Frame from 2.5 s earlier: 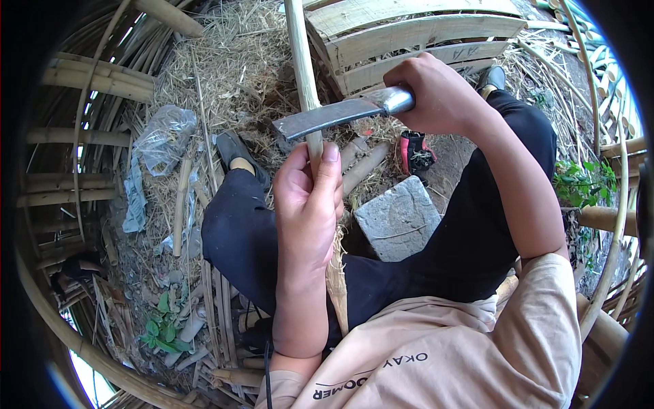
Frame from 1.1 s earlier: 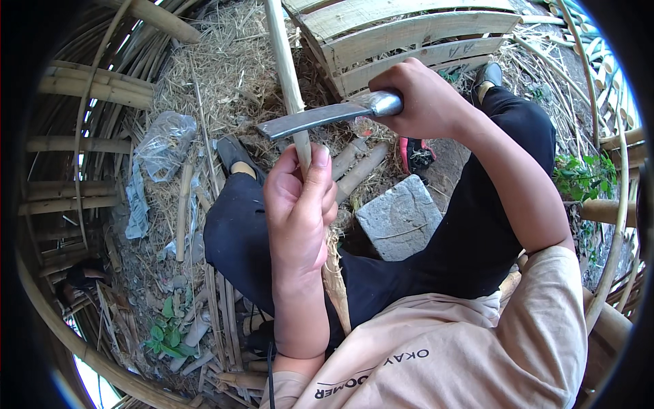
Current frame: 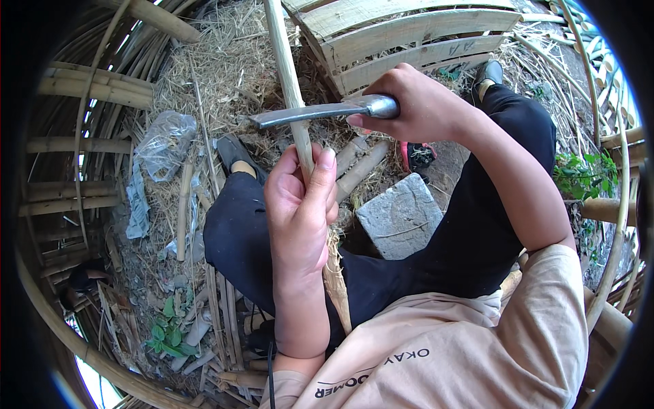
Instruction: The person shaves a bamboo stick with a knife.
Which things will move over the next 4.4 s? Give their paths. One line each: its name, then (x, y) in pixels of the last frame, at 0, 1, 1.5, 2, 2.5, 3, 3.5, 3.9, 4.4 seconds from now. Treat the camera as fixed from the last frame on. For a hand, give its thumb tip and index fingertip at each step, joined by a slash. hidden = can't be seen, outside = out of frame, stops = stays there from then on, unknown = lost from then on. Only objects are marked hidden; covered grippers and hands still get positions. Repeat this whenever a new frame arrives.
pale bamboo stick: (305, 151) (310, 150) (326, 144) (338, 135) (300, 135) (282, 138) (303, 144) (295, 138) (302, 137)
broad-bladed metal knife: (341, 109) (345, 108) (340, 101) (347, 61) (346, 49) (354, 41) (320, 118) (316, 108) (318, 107)
left hand: (327, 152)/(330, 154) (334, 152)/(338, 151) (349, 136)/(351, 144) (328, 137)/(358, 159) (293, 135)/(319, 147) (272, 139)/(298, 147) (294, 131)/(315, 140) (287, 130)/(309, 140) (292, 129)/(316, 142)
right hand: (359, 122)/(385, 114) (381, 111)/(387, 102) (382, 102)/(378, 92) (379, 74)/(378, 67) (352, 108)/(384, 102) (376, 85)/(380, 52) (371, 118)/(368, 107) (366, 115)/(360, 102) (371, 111)/(364, 99)

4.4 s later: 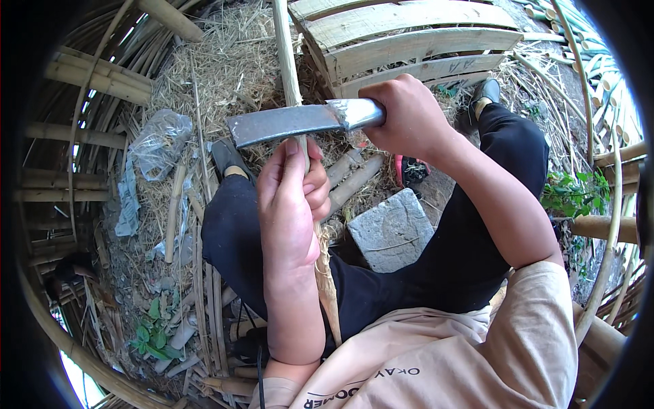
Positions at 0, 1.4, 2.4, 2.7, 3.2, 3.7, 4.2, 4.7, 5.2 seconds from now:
broad-bladed metal knife: (319, 118) (323, 113) (324, 104) (317, 122) (309, 111) (330, 109) (347, 40) (324, 117) (310, 116)
left hand: (293, 139)/(316, 154) (303, 145)/(324, 163) (295, 145)/(315, 159) (293, 144)/(315, 161) (284, 149)/(307, 167) (294, 152)/(318, 167) (304, 156)/(327, 176) (299, 151)/(321, 165) (289, 152)/(313, 169)
right hand: (370, 125)/(364, 113) (378, 102)/(376, 91) (371, 105)/(364, 98) (370, 120)/(366, 110) (357, 94)/(354, 83) (374, 104)/(360, 94) (381, 60)/(381, 53) (372, 121)/(366, 115) (360, 110)/(357, 98)

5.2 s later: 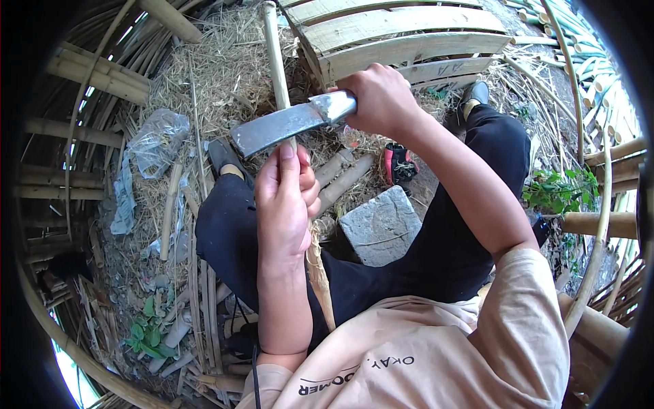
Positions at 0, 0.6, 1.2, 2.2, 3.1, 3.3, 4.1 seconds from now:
broad-bladed metal knife: (305, 116) (314, 115) (330, 119) (318, 121) (406, 6) (315, 123) (356, 39)
left hand: (285, 146)/(306, 161) (286, 149)/(304, 164) (288, 149)/(302, 157) (294, 149)/(310, 161) (308, 150)/(320, 162) (303, 148)/(315, 159) (302, 157)/(317, 171)
right hand: (351, 110)/(347, 99) (359, 114)/(348, 107) (378, 124)/(371, 118) (362, 125)/(357, 116) (379, 46)/(397, 56) (354, 118)/(351, 111) (366, 63)/(373, 60)

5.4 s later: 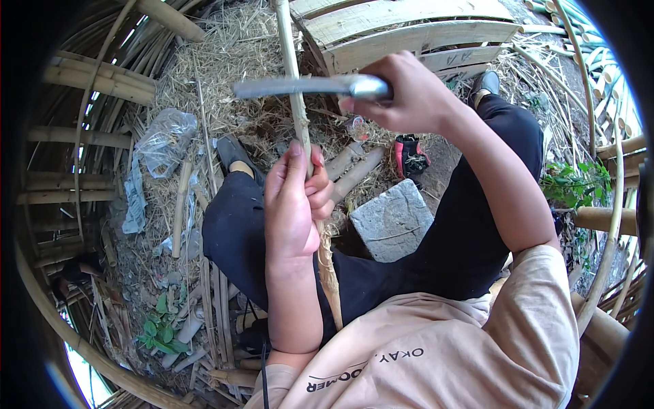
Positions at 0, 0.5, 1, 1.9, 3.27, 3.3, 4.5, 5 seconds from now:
pale bamboo stick: (306, 146) (310, 141) (304, 142) (311, 151) (320, 148) (318, 148) (311, 142) (316, 140)
broad-bladed metal knife: (327, 85) (331, 93) (323, 109) (357, 12) (395, 17) (376, 24) (327, 107) (342, 76)
left hand: (294, 141)/(317, 160) (305, 149)/(330, 171) (295, 144)/(318, 162) (311, 154)/(334, 177) (312, 151)/(332, 175) (311, 152)/(331, 174) (317, 145)/(332, 160) (330, 150)/(337, 164)
right hand: (358, 103)/(370, 97) (386, 78)/(384, 67) (365, 111)/(363, 103) (392, 18)/(393, 15) (404, 42)/(402, 38) (397, 48)/(398, 44) (379, 102)/(377, 94) (397, 72)/(397, 63)

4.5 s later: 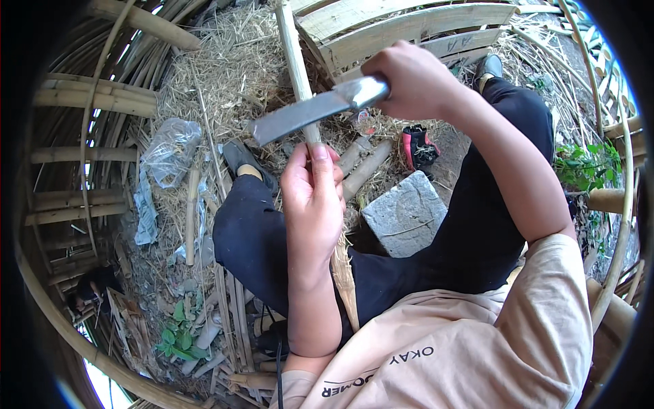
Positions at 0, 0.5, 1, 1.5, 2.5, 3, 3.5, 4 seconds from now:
pale bamboo stick: (314, 141) (319, 138) (316, 140) (328, 133) (329, 140) (325, 142) (322, 143) (325, 135)
broad-bladed metal knife: (329, 103) (341, 70) (351, 55) (351, 87) (343, 97) (339, 79) (356, 34) (337, 98)
left hand: (320, 143)/(337, 157) (335, 147)/(344, 161) (322, 142)/(338, 148) (331, 134)/(347, 135) (317, 131)/(339, 148) (331, 145)/(347, 159) (325, 147)/(342, 159) (329, 140)/(345, 155)
right hand: (382, 94)/(379, 85) (397, 61)/(396, 52) (372, 71)/(392, 65) (382, 96)/(396, 83) (389, 103)/(397, 93) (388, 85)/(384, 77) (387, 58)/(389, 54) (385, 94)/(384, 85)

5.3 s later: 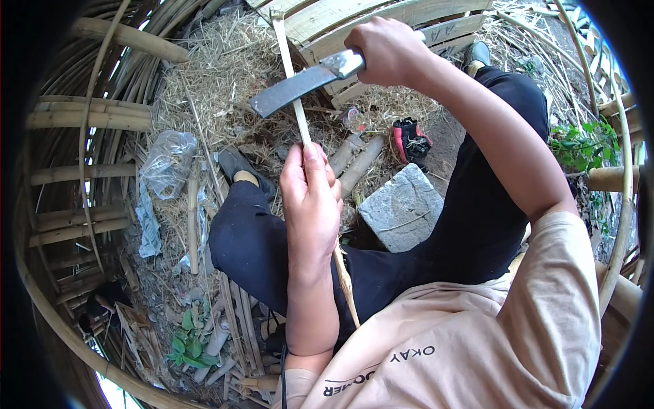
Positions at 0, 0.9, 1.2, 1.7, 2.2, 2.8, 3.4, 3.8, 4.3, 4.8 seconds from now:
pale bamboo stick: (307, 140) (310, 142) (311, 142) (312, 129) (320, 140) (321, 141) (323, 143) (321, 140) (318, 149) (311, 146)
broad-bladed metal knife: (319, 75) (314, 78) (326, 33) (311, 97) (331, 40) (333, 31) (348, 92) (337, 38) (338, 106) (330, 42)
left hand: (309, 143)/(329, 155) (313, 147)/(330, 160) (313, 145)/(330, 157) (314, 131)/(334, 144) (320, 140)/(339, 153) (322, 142)/(341, 153) (323, 150)/(339, 160) (318, 147)/(335, 156) (319, 153)/(334, 161) (313, 152)/(327, 157)
right hand: (368, 53)/(366, 46) (365, 67)/(358, 58) (361, 46)/(362, 40) (364, 91)/(363, 83) (382, 39)/(383, 33) (375, 45)/(382, 36) (383, 54)/(378, 53) (381, 46)/(373, 44) (367, 65)/(357, 64) (377, 49)/(372, 49)

